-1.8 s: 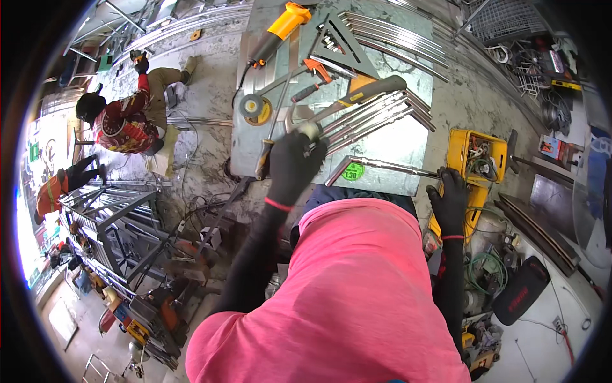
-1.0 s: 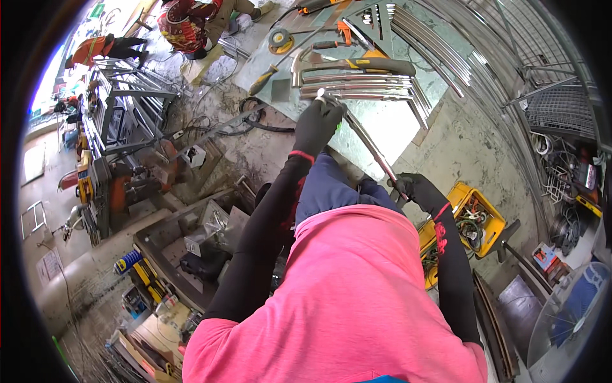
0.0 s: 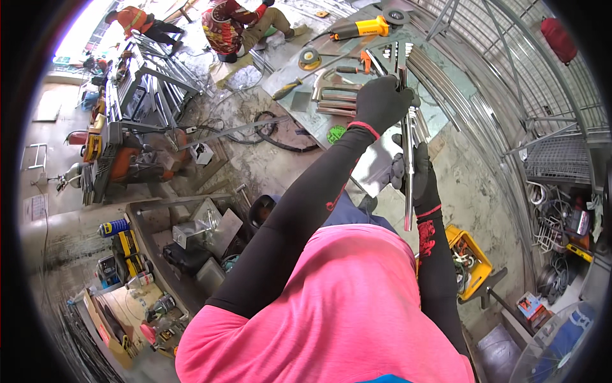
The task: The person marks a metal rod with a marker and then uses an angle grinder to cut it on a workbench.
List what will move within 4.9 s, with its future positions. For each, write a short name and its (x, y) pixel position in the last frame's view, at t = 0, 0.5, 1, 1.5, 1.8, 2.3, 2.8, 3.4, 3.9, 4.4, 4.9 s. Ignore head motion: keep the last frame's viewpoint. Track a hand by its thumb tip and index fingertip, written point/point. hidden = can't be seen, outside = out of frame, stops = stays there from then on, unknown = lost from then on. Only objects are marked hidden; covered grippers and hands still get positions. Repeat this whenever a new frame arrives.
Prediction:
bent steel tube: (408, 139) (409, 128) (406, 142) (420, 129) (418, 129) (431, 90) (415, 95) (430, 112) (422, 116) (403, 108) (399, 107)
white marker pen: hidden hidden hidden hidden (361, 59) (344, 115) (366, 132) (344, 114) (389, 101) (382, 122) hidden
left hand: (410, 93)/(394, 96) (409, 94)/(400, 96) (393, 68)/(390, 76) (393, 77)/(386, 79) (362, 69)/(362, 79) (337, 126)/(346, 131) (361, 139)/(362, 137) (346, 99)/(353, 103) (373, 96)/(376, 87) (383, 129)/(379, 136) (363, 141)/(361, 148)
right hand: (427, 145)/(392, 143) (418, 133)/(397, 128) (416, 143)/(396, 135) (428, 126)/(411, 119) (428, 123)/(412, 119) (443, 91)/(416, 78) (427, 93)/(400, 82) (440, 112)/(419, 104) (432, 109)/(416, 98) (405, 103)/(392, 103) (400, 100)/(389, 103)

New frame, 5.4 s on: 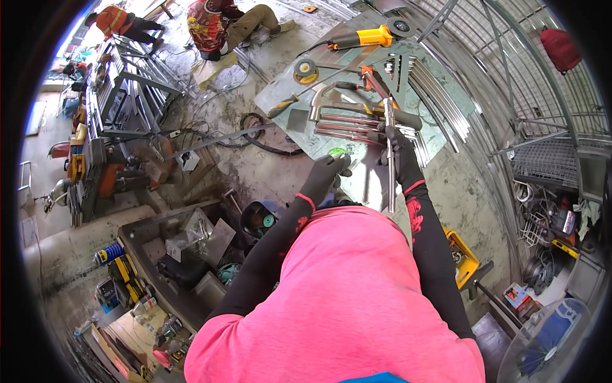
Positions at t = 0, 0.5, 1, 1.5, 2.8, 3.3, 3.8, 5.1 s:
bent steel tube: (390, 136) (403, 127) (408, 119) (409, 120) (409, 115) (416, 120) (422, 116) (435, 113)
white marker pen: hidden hidden hidden (384, 172) hidden (383, 148) (366, 128) (385, 137)
left hand: (344, 160)/(348, 164) (355, 161)/(359, 167) (393, 167)/(375, 177) (400, 148)/(402, 163) (417, 133)/(418, 150) (381, 137)/(389, 142) (357, 125)/(376, 116) (402, 146)/(397, 152)
right hand: (390, 127)/(379, 128) (415, 115)/(395, 113) (423, 107)/(401, 99) (418, 103)/(406, 104) (402, 104)/(393, 108) (412, 101)/(405, 104) (419, 93)/(410, 101) (449, 100)/(442, 115)

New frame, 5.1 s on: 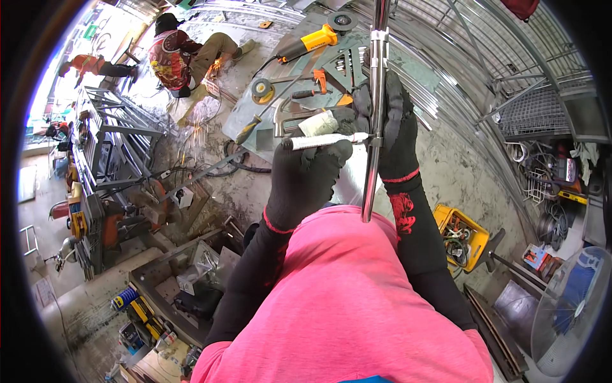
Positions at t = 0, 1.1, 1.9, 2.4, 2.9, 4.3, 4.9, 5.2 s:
bent steel tube: (377, 101) (363, 102) (365, 95) (372, 98) (374, 96) (370, 101) (339, 173) (328, 164)
white marker pen: (325, 141) (307, 100) (316, 72) (313, 135) (320, 139) (293, 123) (284, 142) (277, 150)
left hand: (344, 146)/(343, 152) (308, 100)/(327, 98) (329, 72)/(333, 74) (328, 143)/(331, 156) (344, 148)/(340, 151) (294, 123)/(314, 128) (293, 142)/(300, 141) (283, 145)/(286, 142)
right hand: (388, 82)/(385, 100) (372, 73)/(355, 78) (352, 81)/(338, 78) (390, 81)/(363, 94) (391, 79)/(368, 93) (385, 74)/(358, 84) (341, 161)/(335, 178) (356, 186)/(348, 167)

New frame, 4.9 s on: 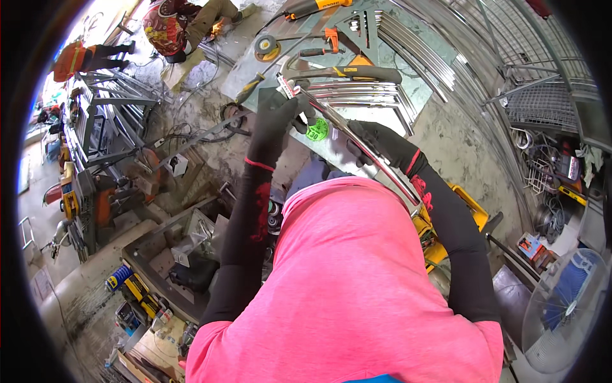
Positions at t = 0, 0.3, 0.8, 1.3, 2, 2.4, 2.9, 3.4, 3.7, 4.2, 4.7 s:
bent steel tube: (352, 136) (338, 126) (327, 117) (340, 121) stops
white marker pen: (292, 99) (281, 109) (277, 107) (289, 112) (290, 116) (295, 114) (298, 112) (302, 115) (307, 115) (303, 113) (389, 70)
left hand: (302, 99)/(310, 98) (289, 103)/(292, 101) (281, 101)/(288, 101) (293, 106)/(299, 104) (294, 114)/(300, 112) (298, 110)/(304, 106) (300, 107)/(308, 108) (301, 104)/(309, 107) (303, 105)/(309, 109) (304, 107)/(310, 111) (301, 91)/(300, 94)
right hand: (353, 124)/(345, 142) (366, 152)/(358, 131) (367, 147)/(363, 125) (384, 149)/(383, 130) (354, 150)/(360, 139) (333, 147)/(331, 142) (331, 142)/(332, 124) (332, 138)/(335, 127) (328, 134)/(332, 122) (319, 126)/(325, 119) (384, 69)/(389, 67)

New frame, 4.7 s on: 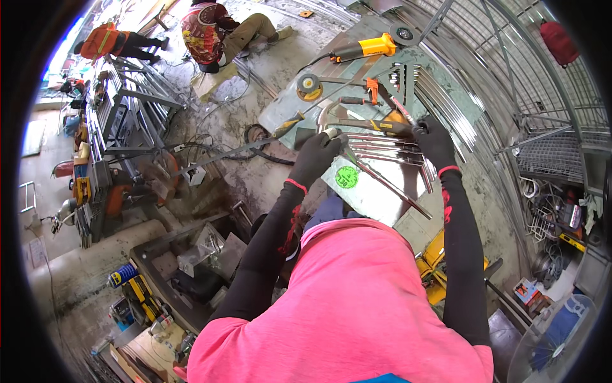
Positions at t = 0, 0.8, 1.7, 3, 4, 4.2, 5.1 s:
white marker pen: (419, 128) (445, 149) hidden hidden (428, 174) (451, 176) (420, 194)
claw hammer with black and yellow handle: (373, 124) (393, 130) (473, 96) (444, 83) stops
small metal try square: hidden hidden hidden hidden (465, 188) (486, 195) (450, 198)
left hand: (340, 141)/(337, 142) (344, 125)/(344, 121) (356, 112)/(356, 105) (358, 128)/(355, 126) (430, 180)/(430, 179) (382, 186)/(379, 179) (352, 143)/(341, 138)
right hand: (415, 128)/(419, 125) (437, 152)/(448, 139) (481, 121)/(489, 114) (455, 179)/(467, 167) (458, 182)/(440, 165) (471, 186)/(461, 171) (433, 198)/(427, 192)

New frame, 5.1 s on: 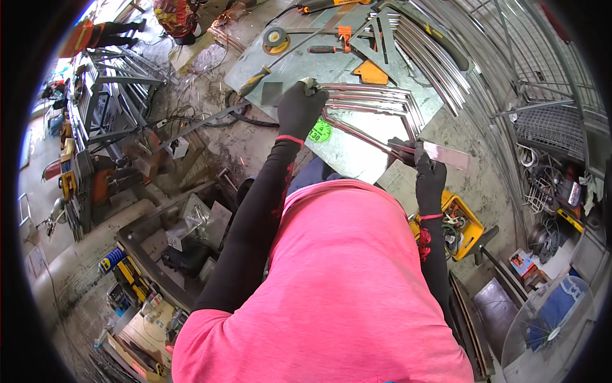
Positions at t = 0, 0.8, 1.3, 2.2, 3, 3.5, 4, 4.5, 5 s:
white marker pen: (405, 149) (406, 140) (400, 138) (449, 223) (457, 189) (461, 172) (444, 160) (424, 173) (408, 161)
small metal try square: (440, 154) (439, 145) (440, 138) (482, 223) (488, 188) (492, 134) (461, 122) (434, 142) (417, 149)
black welding torch with hose: hidden hidden hidden (282, 111) (302, 142) (269, 167) (201, 197) (232, 141) (292, 87)
left hand: (324, 93)/(313, 89) (323, 100)/(311, 97) (276, 154)/(274, 153) (305, 107)/(306, 103) (314, 135)/(315, 142) (271, 180)/(276, 174) (217, 216)/(219, 199) (269, 169)/(271, 150) (305, 121)/(306, 107)
right hand: (420, 154)/(414, 148) (423, 140)/(411, 134) (425, 137)/(412, 131) (449, 223)/(456, 219) (470, 194)/(467, 175) (478, 152)/(469, 155) (445, 143)/(440, 137) (423, 159)/(419, 150) (411, 161)/(410, 154)

